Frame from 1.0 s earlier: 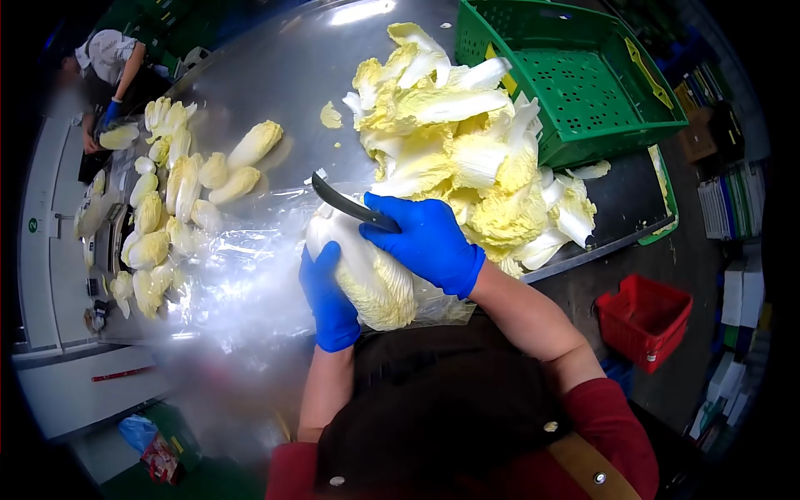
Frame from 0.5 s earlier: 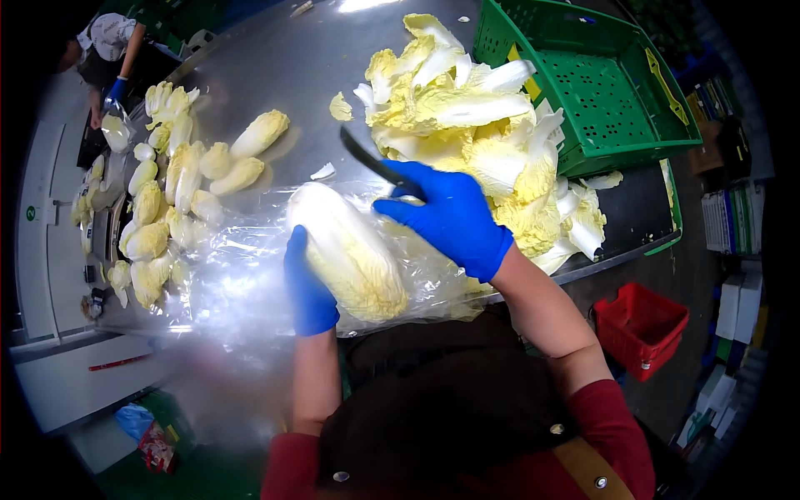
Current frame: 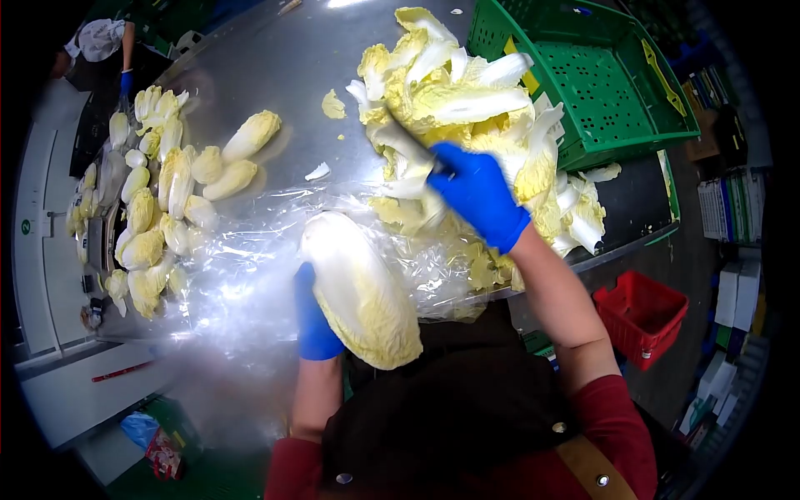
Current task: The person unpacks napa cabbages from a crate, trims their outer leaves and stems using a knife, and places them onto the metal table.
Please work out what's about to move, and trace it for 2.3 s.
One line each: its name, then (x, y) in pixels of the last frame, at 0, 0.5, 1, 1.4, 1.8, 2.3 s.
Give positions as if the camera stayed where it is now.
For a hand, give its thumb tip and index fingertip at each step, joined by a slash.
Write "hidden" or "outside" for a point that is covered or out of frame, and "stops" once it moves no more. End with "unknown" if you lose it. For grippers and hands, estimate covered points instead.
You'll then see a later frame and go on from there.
large napa cabbage: (361, 291) (394, 290) (352, 256) (351, 259) (359, 287) (387, 312)
curved knife: (412, 137) (354, 182) (347, 224) (345, 226) (369, 241) (377, 245)
left hand: (301, 263)/(335, 238) (351, 255)/(367, 231) (321, 241)/(300, 216) (336, 245)/(307, 221) (300, 246)/(336, 229) (339, 258)/(375, 251)
right hand: (434, 177)/(430, 155) (377, 202)/(379, 197) (355, 264)/(366, 196) (356, 264)/(365, 195) (378, 279)/(384, 195) (398, 259)/(397, 208)

